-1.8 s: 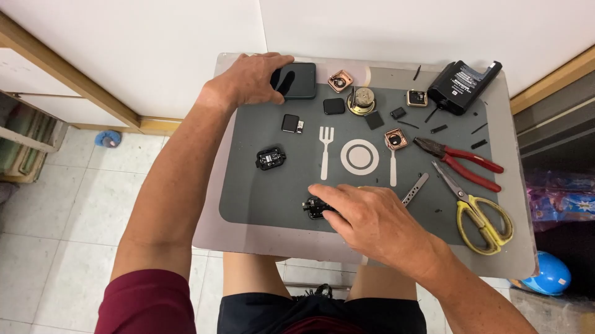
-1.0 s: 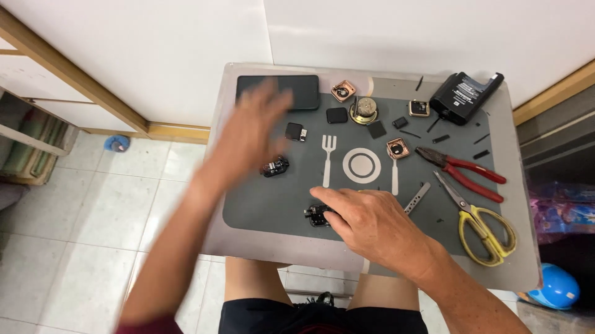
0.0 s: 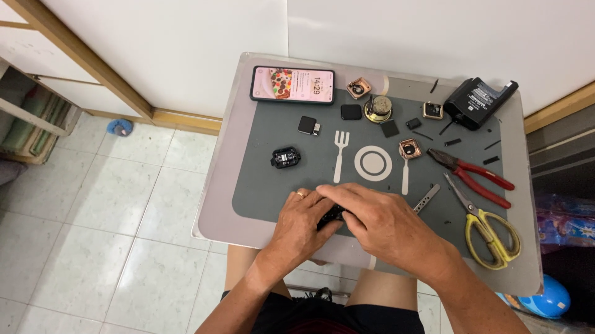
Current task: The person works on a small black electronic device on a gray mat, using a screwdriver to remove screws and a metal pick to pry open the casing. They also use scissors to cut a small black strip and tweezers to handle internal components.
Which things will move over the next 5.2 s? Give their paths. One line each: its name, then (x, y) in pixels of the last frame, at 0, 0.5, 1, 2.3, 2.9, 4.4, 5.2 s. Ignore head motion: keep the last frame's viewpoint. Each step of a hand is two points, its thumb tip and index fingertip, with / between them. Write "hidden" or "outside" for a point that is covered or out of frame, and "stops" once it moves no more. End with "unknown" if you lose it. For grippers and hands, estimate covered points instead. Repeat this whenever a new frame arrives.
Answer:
black precision screwdriver: hidden (355, 205) (352, 210) (357, 214) (357, 213) (342, 218) (355, 214)
right hand: (342, 211)/(315, 187) (347, 199)/(343, 192) (347, 212)/(322, 182) (341, 207)/(334, 190) (351, 207)/(335, 189) (344, 223)/(313, 188) (351, 216)/(331, 182)

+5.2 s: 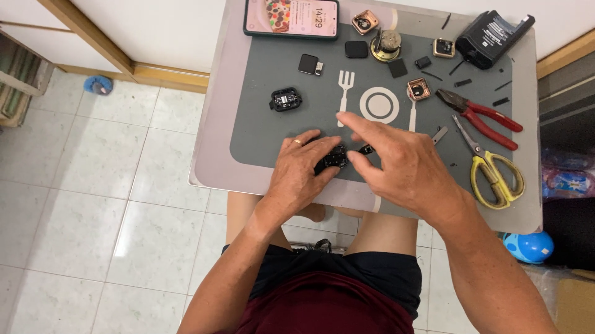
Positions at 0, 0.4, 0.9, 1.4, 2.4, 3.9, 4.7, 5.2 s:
square black smartwatch body with exposed circuitry: (333, 158) (333, 157) (332, 157) (340, 161) (355, 99) stops
oblong black smartwatch casing with white label: (285, 99) (285, 99) (285, 99) (285, 99) (284, 102) (337, 160) stops
black precision screwdriver: (366, 149) (370, 151) (399, 153) (453, 180) (466, 179) (386, 178) (385, 166) (385, 172)
left hand: (336, 167)/(338, 139) (336, 167)/(338, 138) (337, 167)/(341, 136) (330, 173)/(346, 140) (289, 118)/(277, 76) (337, 173)/(340, 143) (340, 170)/(342, 144) (339, 168)/(342, 144)
right hand: (361, 153)/(342, 114) (364, 146)/(345, 122) (384, 149)/(390, 125) (471, 172)/(483, 154) (483, 169)/(504, 149) (376, 173)/(379, 170) (384, 165)/(379, 162) (381, 167)/(379, 166)

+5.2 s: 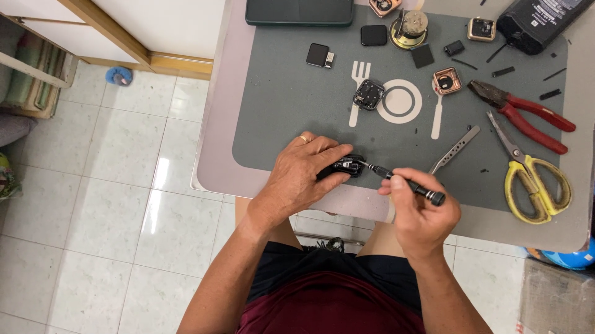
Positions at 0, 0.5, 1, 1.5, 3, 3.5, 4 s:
black precision screwdriver: (400, 181) (418, 182) (499, 191) (501, 196) (488, 195) stops
flat black strip: (549, 94) (549, 94) (549, 94) (549, 94) hidden (550, 87) (566, 101)
left hand: (348, 174)/(351, 148) (344, 172)/(351, 158) (317, 172)/(333, 178) (336, 164)/(339, 167) (498, 74)/(493, 91) (567, 86)/(552, 101) (590, 98)/(577, 117)
right hand: (395, 176)/(393, 174) (419, 179)/(414, 175) (512, 189)/(498, 189) (508, 192)/(504, 188) (497, 196)/(480, 187) stops

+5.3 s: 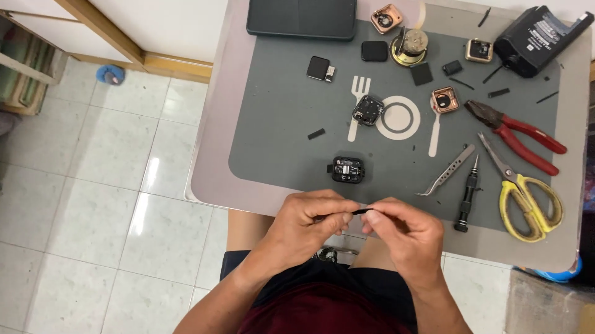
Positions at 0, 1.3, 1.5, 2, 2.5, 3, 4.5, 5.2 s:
oblong black smartwatch casing with white label: (347, 170) (348, 179) (348, 179) (348, 180) (349, 182) (350, 183) (360, 187) (360, 187)
flat black strip: (361, 212) (362, 171) (361, 171) (359, 174) (359, 174) (361, 175) (286, 144) (286, 144)
thin black strip: (461, 83) (461, 83) (461, 83) (461, 83) (461, 83) (461, 83) (456, 84) (410, 185)
left hand: (349, 216)/(361, 208) (343, 194)/(341, 147) (342, 195)/(342, 148) (343, 196)/(345, 152) (343, 198)/(349, 154) (343, 198)/(349, 157) (274, 141)/(269, 127) (396, 183)/(401, 170)
right hand: (369, 216)/(364, 213) (367, 166)/(364, 170) (365, 168)/(361, 171) (364, 171)/(357, 172) (367, 173)/(358, 171) (368, 177)/(360, 175) (463, 87)/(458, 90) (420, 191)/(412, 190)

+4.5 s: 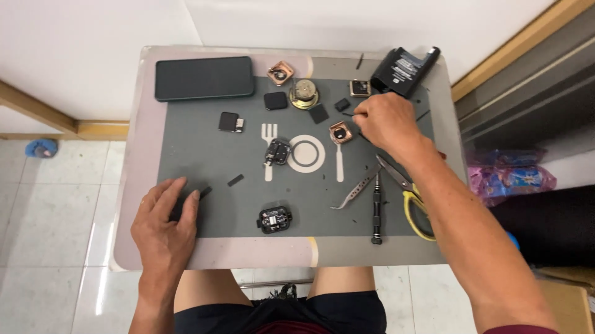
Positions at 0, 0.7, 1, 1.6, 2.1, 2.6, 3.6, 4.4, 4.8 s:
thin black strip: (349, 114) (305, 211) (303, 232) (296, 245) (286, 249) (265, 210) (267, 216) (272, 210) (269, 214)
yellow-handled scissors: (412, 196) (412, 196) (412, 196) (412, 196) (412, 196) (412, 196) (441, 206) (365, 244) (344, 288)
left hand: (192, 193)/(184, 182) (287, 215)/(291, 202) (282, 231)/(288, 223) (277, 244)/(290, 246) (271, 259)/(275, 252) (258, 214)/(263, 214) (260, 220)/(262, 229) (262, 214)/(268, 211) (261, 217)/(265, 224)
right hand: (356, 115)/(355, 118) (317, 216)/(312, 216) (323, 235)/(314, 221) (313, 245)/(306, 244) (304, 255)/(298, 251) (463, 227)/(463, 222) (462, 226)/(464, 205) (338, 265)/(348, 225) (328, 313)/(326, 272)

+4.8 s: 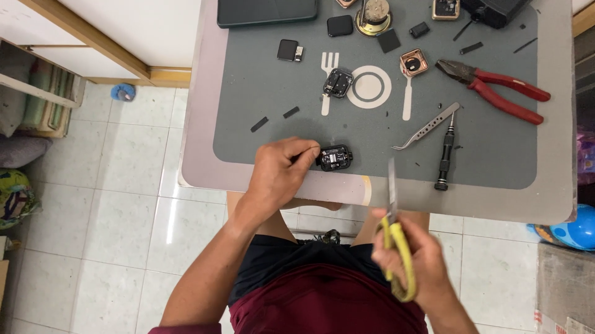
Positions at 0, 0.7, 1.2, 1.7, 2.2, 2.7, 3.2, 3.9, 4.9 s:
thin black strip: (324, 148) (397, 176) (398, 178) (399, 180) (391, 169) (384, 158) (377, 148) hidden hidden
yellow-handled scissors: (395, 232) (395, 233) (424, 255) (445, 264) (404, 242) (406, 232) (423, 220) (523, 163) (523, 163)
curved metal tweezers: (429, 127) (429, 127) (429, 127) (429, 127) (429, 127) (429, 127) (429, 127) (429, 127) (364, 193)
left hand: (316, 149)/(319, 157) (383, 179)/(386, 191) (382, 177)/(400, 161) (392, 183)/(394, 194) (383, 193)/(368, 216) (381, 182)/(362, 193) (373, 149)/(375, 168) (319, 151)/(327, 152) (336, 190)/(344, 201)
right hand: (374, 254)/(376, 216) (364, 237)/(366, 209) (417, 248)/(375, 247) (419, 268)/(382, 231) (368, 243)/(374, 212) (373, 227)/(370, 211) (382, 219)/(384, 206) (450, 127)/(428, 115) (382, 201)/(376, 189)

